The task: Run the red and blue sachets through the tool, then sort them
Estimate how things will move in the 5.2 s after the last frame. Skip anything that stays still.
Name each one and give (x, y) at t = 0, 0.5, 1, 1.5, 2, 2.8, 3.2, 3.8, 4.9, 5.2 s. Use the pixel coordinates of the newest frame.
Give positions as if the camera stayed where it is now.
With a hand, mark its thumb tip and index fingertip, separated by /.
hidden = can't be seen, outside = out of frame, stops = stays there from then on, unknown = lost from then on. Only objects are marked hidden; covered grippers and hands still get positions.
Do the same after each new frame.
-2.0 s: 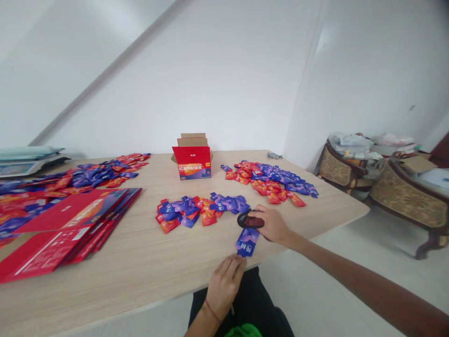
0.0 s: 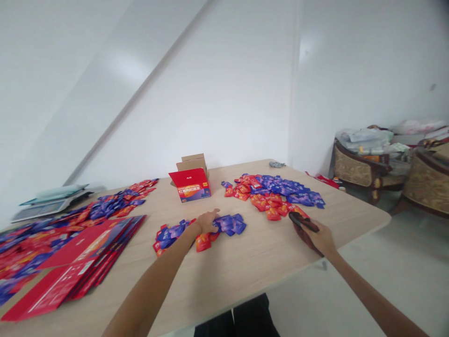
black and brown hand tool: hidden (303, 225) (304, 225) (303, 224) (305, 226) (299, 226) (258, 260) (260, 243) (275, 229) (256, 254)
blue sachet: hidden hidden hidden hidden hidden (260, 251) (256, 258) (256, 261) (255, 264) (254, 266)
left hand: (217, 230)/(222, 210) (237, 212)/(243, 204) (285, 194)/(285, 190) (289, 184)/(291, 183) unknown

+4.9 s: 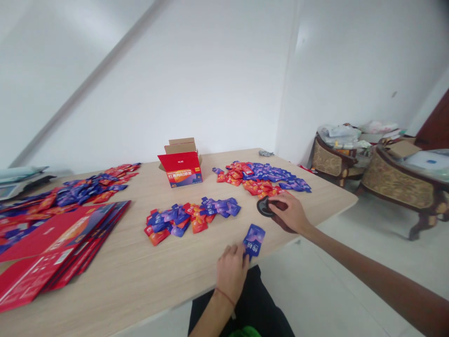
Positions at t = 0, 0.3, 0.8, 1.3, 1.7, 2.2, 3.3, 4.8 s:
black and brown hand tool: (272, 209) (255, 232) (262, 218) (263, 220) (291, 206) (293, 209) stops
blue sachet: (253, 241) (252, 242) (252, 240) (253, 239) (257, 238) (258, 247) (222, 220) (222, 220)
left hand: (244, 257)/(246, 252) (248, 267)/(252, 260) (247, 268)/(252, 260) (247, 268)/(253, 260) (259, 251)/(249, 232) (247, 259)/(247, 241) (252, 215)/(256, 214) (257, 226)/(262, 221)
right hand: (271, 204)/(269, 200) (254, 233)/(250, 228) (261, 217)/(257, 215) (261, 222)/(257, 222) (289, 202)/(288, 200) (293, 204)/(293, 202) stops

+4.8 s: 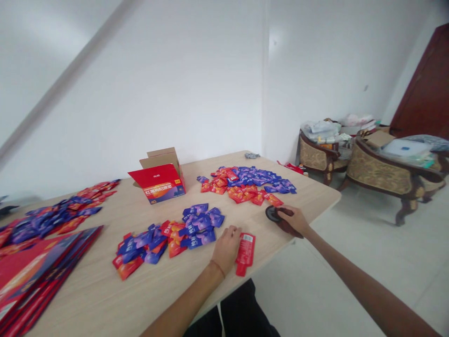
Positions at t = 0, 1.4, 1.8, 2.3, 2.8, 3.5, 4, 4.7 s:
black and brown hand tool: (279, 216) hidden (255, 221) (263, 214) (249, 222) (254, 232) (250, 232) (284, 214)
red sachet: (245, 252) (245, 251) (244, 254) (253, 266) (246, 256) (244, 256) (243, 256) (251, 251)
left hand: (239, 242)/(244, 236) (241, 285)/(247, 282) (243, 282)/(245, 285) (232, 269)/(229, 273) (234, 283)/(239, 273) (233, 294)/(240, 280) (231, 294)/(240, 279) (254, 263)/(248, 241)

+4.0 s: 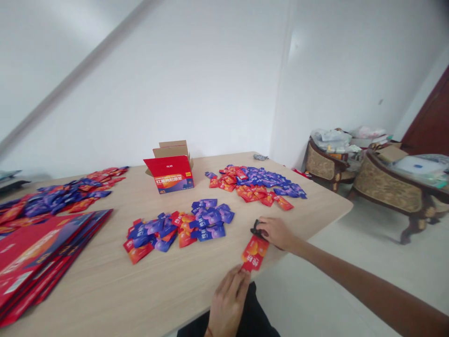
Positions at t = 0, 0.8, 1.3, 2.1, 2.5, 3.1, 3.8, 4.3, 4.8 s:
black and brown hand tool: (262, 230) (295, 217) (295, 216) (299, 221) (298, 220) (298, 220) (289, 215) (255, 235) (250, 246)
red sachet: (255, 253) (263, 248) (226, 214) (212, 222) stops
red sachet: (283, 203) (283, 203) (283, 203) (283, 203) (286, 203) (256, 234) (253, 235) (253, 246) (253, 239)
left hand: (244, 287)/(253, 274) (265, 261)/(260, 238) (224, 224)/(233, 205) (263, 206)/(269, 203) (291, 205)/(290, 201) (260, 224)/(259, 223) (257, 279)/(259, 260) (250, 273)/(258, 262) (250, 273)/(258, 261)
right hand: (262, 233)/(258, 234) (295, 212)/(293, 210) (296, 212)/(294, 210) (299, 216)/(295, 213) (300, 216)/(295, 213) (300, 216)/(295, 213) (289, 209)/(287, 207) (256, 235)/(251, 235) (250, 244)/(245, 242)

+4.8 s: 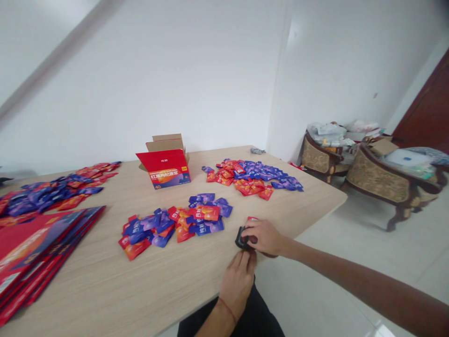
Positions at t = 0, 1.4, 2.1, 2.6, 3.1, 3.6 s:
black and brown hand tool: (248, 240) (260, 219) (252, 221) (261, 218) (285, 208) (284, 209)
red sachet: (251, 232) (249, 238) (248, 240) (249, 237) (257, 247) (225, 199)
left hand: (249, 266)/(257, 254) (247, 270)/(251, 256) (242, 271)/(249, 257) (243, 272)/(250, 259) (257, 270)/(260, 260) (221, 202)/(225, 200)
right hand: (249, 237)/(244, 236) (256, 218)/(253, 213) (248, 222)/(245, 220) (259, 215)/(256, 213) (285, 204)/(284, 201) (284, 204)/(283, 202)

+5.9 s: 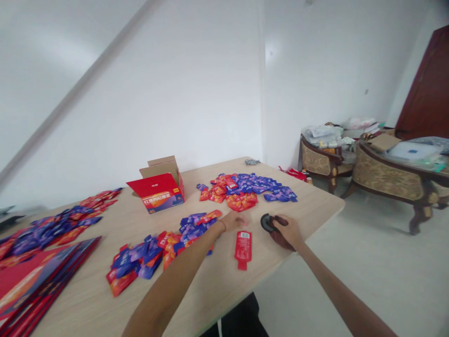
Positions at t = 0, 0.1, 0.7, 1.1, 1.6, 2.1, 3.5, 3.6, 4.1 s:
black and brown hand tool: (274, 226) (274, 226) (269, 228) (240, 255) (244, 233) (239, 249) (234, 274) (237, 260) (235, 270)
red sachet: (243, 248) (243, 248) (243, 257) (244, 264) (245, 258) (243, 264) (242, 260) (240, 270) (239, 269)
right hand: (274, 221)/(272, 220) (274, 221)/(272, 220) (268, 225)/(268, 220) (241, 255)/(235, 251) (243, 230)/(240, 229) (240, 251)/(237, 252) (233, 272)/(231, 271) (237, 258)/(235, 260) (232, 263)/(230, 261)

